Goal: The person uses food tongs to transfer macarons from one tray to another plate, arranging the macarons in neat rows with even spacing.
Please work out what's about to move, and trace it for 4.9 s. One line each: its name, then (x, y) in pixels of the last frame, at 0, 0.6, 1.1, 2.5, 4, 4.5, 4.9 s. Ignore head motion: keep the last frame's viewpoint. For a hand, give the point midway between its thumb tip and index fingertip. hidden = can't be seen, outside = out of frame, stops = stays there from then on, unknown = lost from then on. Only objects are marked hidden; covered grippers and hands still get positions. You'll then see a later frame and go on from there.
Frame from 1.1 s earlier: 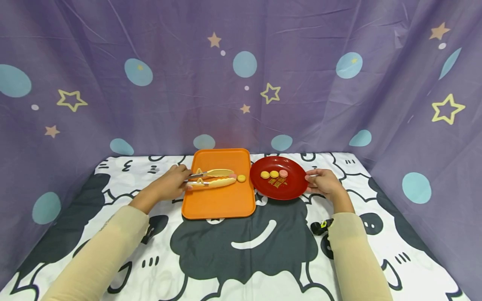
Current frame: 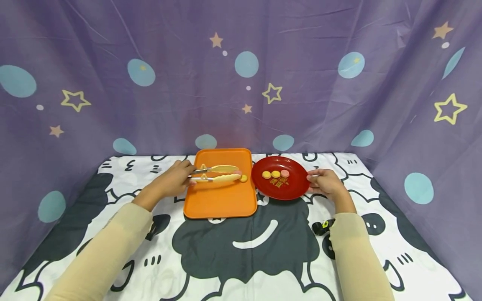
cream-tipped metal tongs: (211, 174) (222, 173) (231, 173) (246, 174) (216, 174) stops
pink macaron: (237, 172) (250, 172) (258, 172) (272, 176) (272, 181) stops
left hand: (192, 176) (204, 174) (212, 174) (228, 174) (199, 175) stops

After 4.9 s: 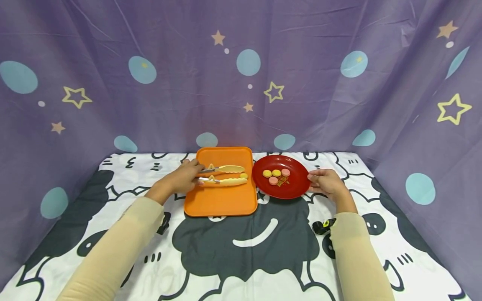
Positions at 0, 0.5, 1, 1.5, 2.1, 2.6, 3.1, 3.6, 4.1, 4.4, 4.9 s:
cream-tipped metal tongs: (216, 176) (217, 176) (217, 176) (217, 176) (217, 170) (224, 169) (236, 168) (249, 170) (256, 173) stops
yellow macaron: (244, 176) (244, 176) (244, 176) (244, 176) (244, 171) (251, 170) (264, 170) (276, 171) (281, 175) stops
left hand: (200, 176) (201, 176) (200, 176) (200, 176) (199, 172) (206, 169) (218, 169) (231, 170) (237, 172) stops

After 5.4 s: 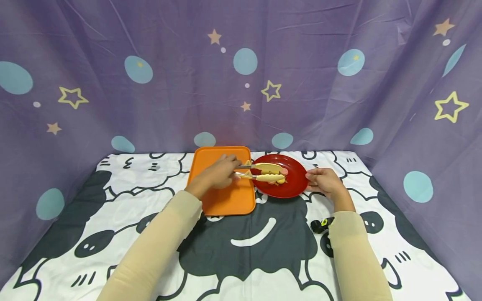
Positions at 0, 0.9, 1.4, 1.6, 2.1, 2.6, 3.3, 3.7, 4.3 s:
cream-tipped metal tongs: (254, 171) (214, 162) (191, 166) (182, 167) (161, 176) (150, 178) (153, 179) stops
left hand: (236, 172) (199, 165) (175, 169) (167, 171) (144, 179) (132, 183) (141, 191) (144, 192) (147, 192)

